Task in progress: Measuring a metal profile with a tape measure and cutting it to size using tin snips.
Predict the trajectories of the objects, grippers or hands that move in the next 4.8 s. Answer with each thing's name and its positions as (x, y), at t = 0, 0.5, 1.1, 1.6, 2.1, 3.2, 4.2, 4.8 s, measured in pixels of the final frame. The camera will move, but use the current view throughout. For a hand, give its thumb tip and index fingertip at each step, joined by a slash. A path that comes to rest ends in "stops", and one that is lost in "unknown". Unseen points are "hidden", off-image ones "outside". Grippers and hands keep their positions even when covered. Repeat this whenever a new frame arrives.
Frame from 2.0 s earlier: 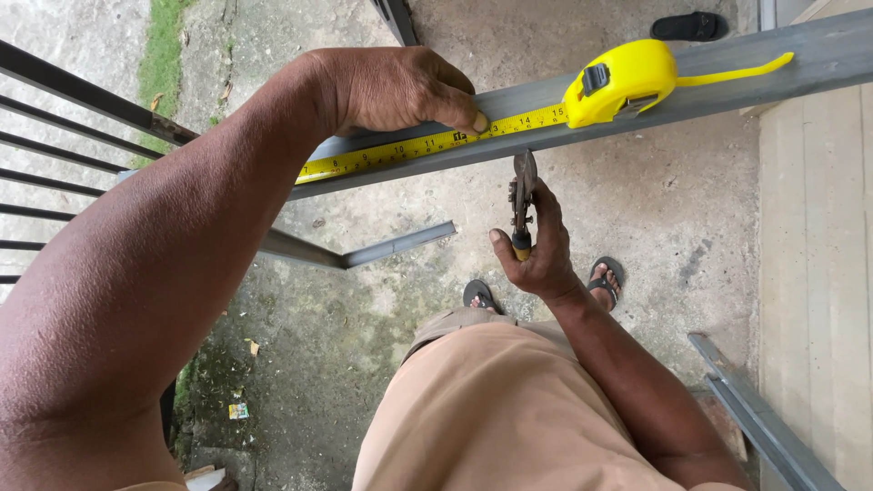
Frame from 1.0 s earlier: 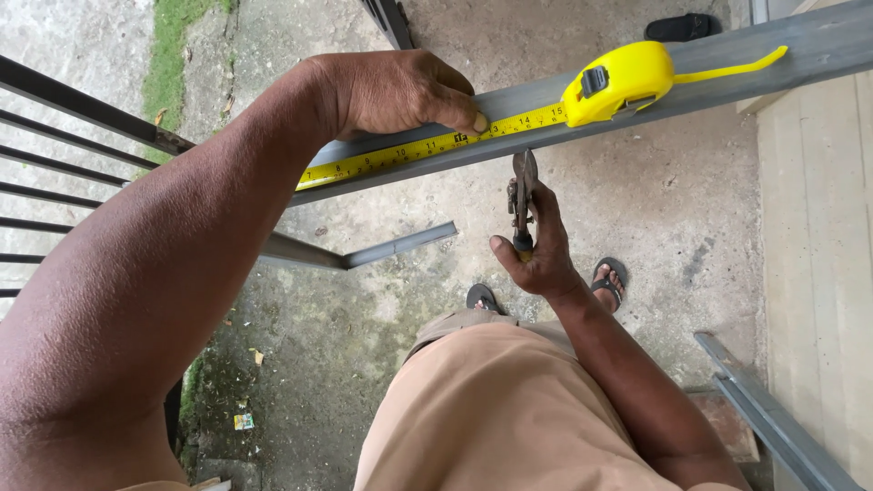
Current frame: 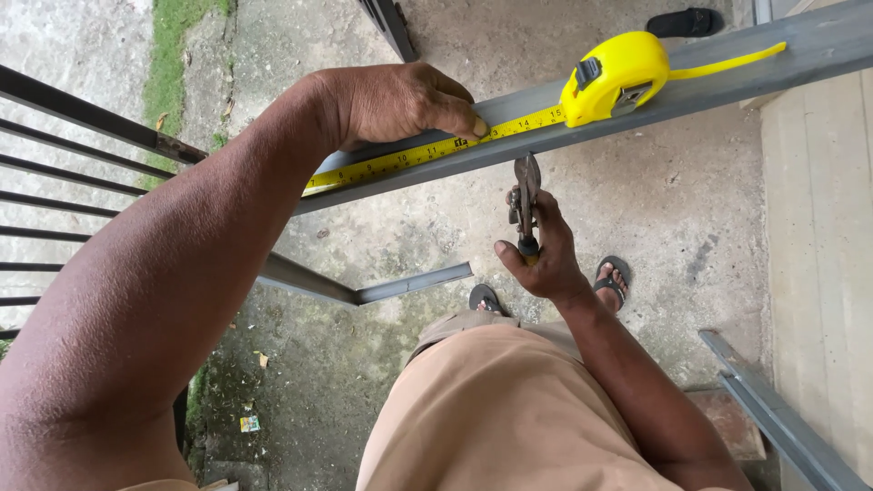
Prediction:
yellow tape measure: (617, 76) (616, 73) (609, 62) (620, 71) (607, 64) (521, 65) stops
bent grey metal profile: (527, 130) (528, 128) (534, 122) (545, 130) (545, 128) (543, 118) (536, 106) (537, 99)
yellow and black tin snips: (527, 209) (529, 211) (534, 208) (547, 215) (547, 212) (543, 214) (540, 184) (616, 224)
left hand: (480, 127)/(478, 147) (480, 127)/(474, 148) (481, 120)/(480, 140) (499, 128)/(523, 102) (510, 197)/(513, 116) (567, 173)/(508, 116) (481, 136)/(497, 128) (482, 135)/(498, 125)
right hand: (501, 244)/(513, 202) (506, 248)/(514, 205) (510, 249)/(533, 206) (523, 254)/(543, 215) (523, 251)/(547, 215) (521, 249)/(544, 213) (518, 228)/(536, 198) (594, 277)/(583, 228)

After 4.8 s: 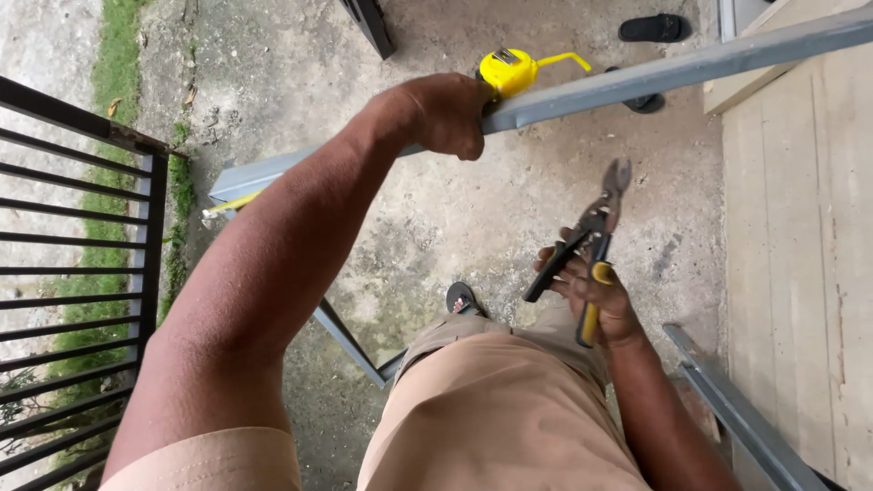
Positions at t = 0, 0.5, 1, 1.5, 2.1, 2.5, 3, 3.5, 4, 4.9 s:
yellow tape measure: (506, 71) (507, 52) (508, 46) (498, 34) (501, 32) (495, 34) (493, 40) (493, 41) (493, 40) (458, 9)
bent grey metal profile: (521, 110) (514, 71) (518, 64) (512, 50) (513, 49) (512, 49) (513, 53) (514, 54) (513, 55) (505, 65)
yellow and black tin snips: (595, 235) (536, 201) (519, 186) (516, 172) (516, 163) (515, 163) (514, 165) (513, 165) (512, 162) (504, 156)
left hand: (466, 145)/(481, 135) (456, 122)/(450, 113) (457, 120)/(448, 115) (459, 108)/(453, 97) (459, 108)/(455, 95) (460, 107)/(454, 93) (460, 111)/(457, 93) (459, 112)/(453, 98) (463, 117)/(451, 96) (474, 88)/(472, 41)
right hand: (574, 287)/(563, 236) (510, 259)/(516, 212) (498, 241)/(508, 209) (492, 225)/(502, 180) (495, 211)/(506, 174) (493, 212)/(506, 179) (492, 212)/(504, 167) (491, 212)/(503, 163) (491, 206)/(505, 162) (484, 205)/(500, 168)

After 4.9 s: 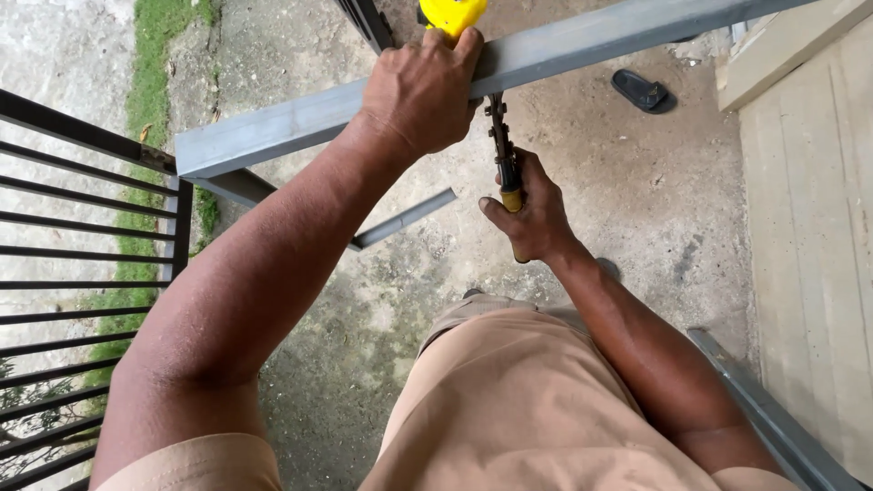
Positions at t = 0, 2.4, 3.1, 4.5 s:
bent grey metal profile: (499, 64) outside (582, 112) outside
yellow and black tin snips: (503, 153) hidden (586, 190) (580, 156)
right hand: (486, 202)/(500, 166) (619, 148)/(628, 151) (573, 224)/(587, 205) (555, 218)/(558, 165)

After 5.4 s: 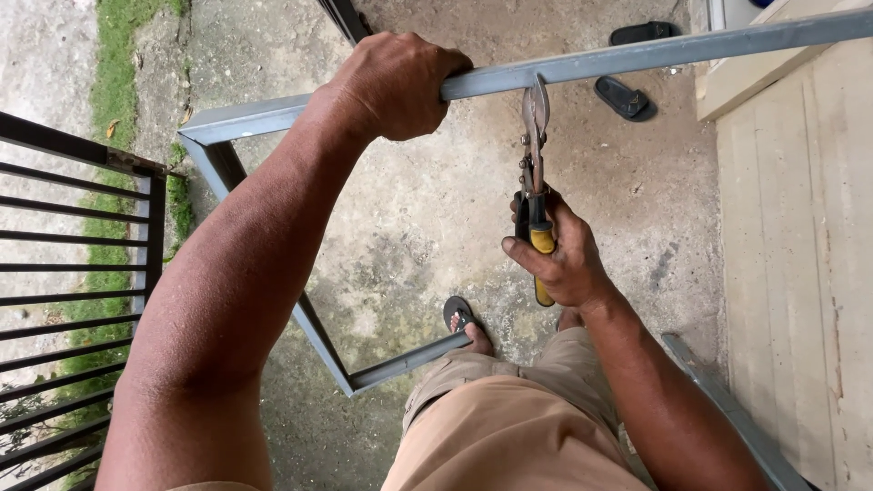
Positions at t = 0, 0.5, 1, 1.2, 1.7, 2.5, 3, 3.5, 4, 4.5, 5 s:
bent grey metal profile: (535, 72) (536, 82) (532, 84) (535, 77) (534, 92) (547, 127) (558, 128) (555, 135) (560, 139) (547, 136) (538, 130)
yellow and black tin snips: (535, 187) (541, 181) (532, 182) (533, 178) (530, 190) (546, 230) (550, 229) (566, 222) (555, 227) (546, 222) (665, 199)
left hand: (426, 90)/(456, 89) (436, 97)/(460, 89) (539, 287)/(499, 206) (542, 313)/(523, 214) (551, 319)/(547, 257) (473, 122)/(457, 113) (473, 121)/(468, 117) (491, 118)/(496, 117) (474, 133)/(484, 126) (464, 125)/(475, 121) (455, 118)/(470, 111)
right hand: (508, 241)/(516, 206) (518, 236)/(531, 206) (513, 239)/(534, 200) (507, 234)/(528, 194) (503, 243)/(525, 207) (520, 271)/(527, 245) (518, 267)/(525, 234) (529, 259)/(538, 235) (522, 267)/(532, 247) (516, 263)/(530, 220) (611, 260)/(624, 169)

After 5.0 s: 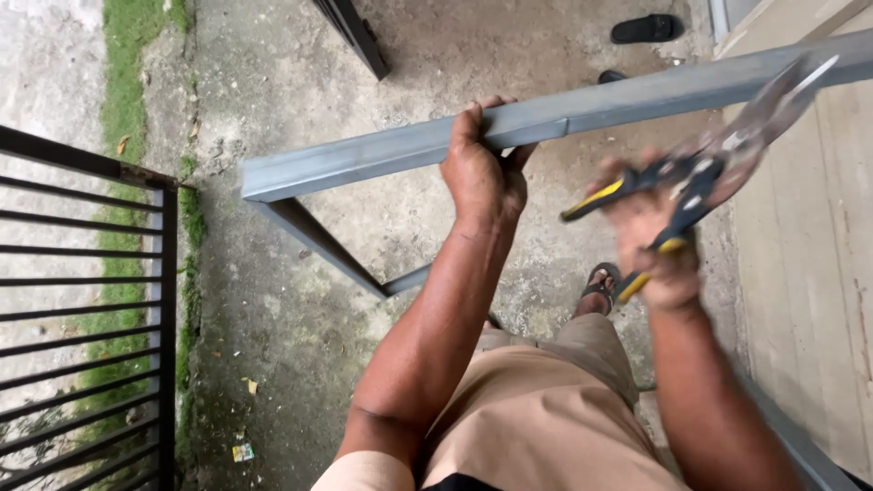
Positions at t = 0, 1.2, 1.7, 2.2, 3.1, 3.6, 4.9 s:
bent grey metal profile: (562, 115) (451, 199) (257, 288) (189, 332) (256, 250) (314, 242) (376, 126)
yellow and black tin snips: (696, 175) (611, 223) (495, 294) (388, 312) (464, 326) (485, 325) (510, 304)
left hand: (479, 106)/(494, 99) (382, 237)/(392, 207) (224, 346)/(223, 313) (183, 390)/(171, 356) (200, 320)/(203, 280) (242, 279)/(261, 236) (314, 148)/(341, 123)
right hand: (643, 238)/(652, 147) (613, 301)/(568, 217) (489, 350)/(484, 278) (377, 369)/(375, 319) (436, 362)/(459, 313) (453, 357)/(482, 317) (472, 325)/(497, 300)

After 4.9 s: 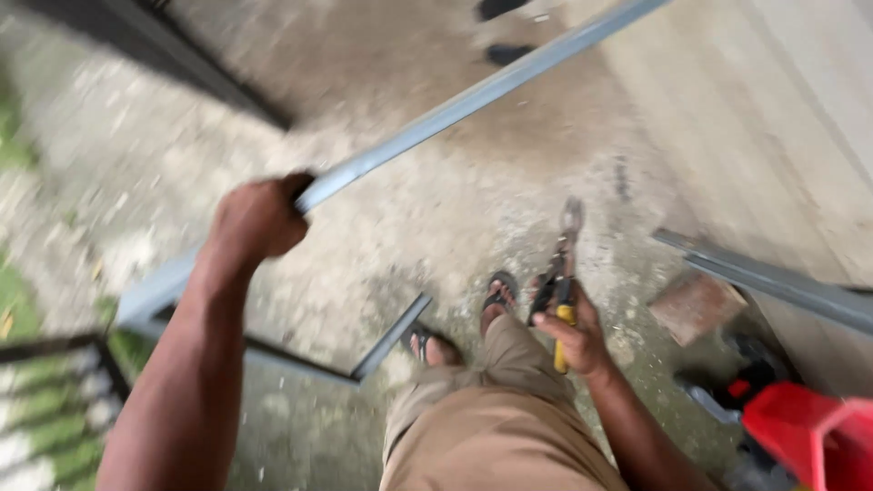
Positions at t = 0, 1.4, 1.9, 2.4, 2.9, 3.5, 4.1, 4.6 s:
bent grey metal profile: (355, 168) (386, 180) (389, 188) (402, 210) (416, 236) (432, 246) (439, 259) (438, 258)
yellow and black tin snips: (561, 280) (381, 286) (379, 291) (385, 306) (393, 326) (422, 333) (426, 342) (428, 342)
left hand: (302, 218)/(315, 180) (319, 241)/(332, 205) (323, 251)/(337, 217) (349, 276)/(347, 235) (383, 299)/(365, 247) (410, 318)/(387, 259) (424, 324)/(401, 267) (423, 321)/(398, 264)
right hand: (536, 317)/(545, 282) (355, 339)/(366, 284) (353, 341)/(367, 286) (356, 355)/(371, 304) (359, 371)/(378, 327) (397, 382)/(407, 331) (400, 393)/(413, 332) (403, 383)/(418, 332)

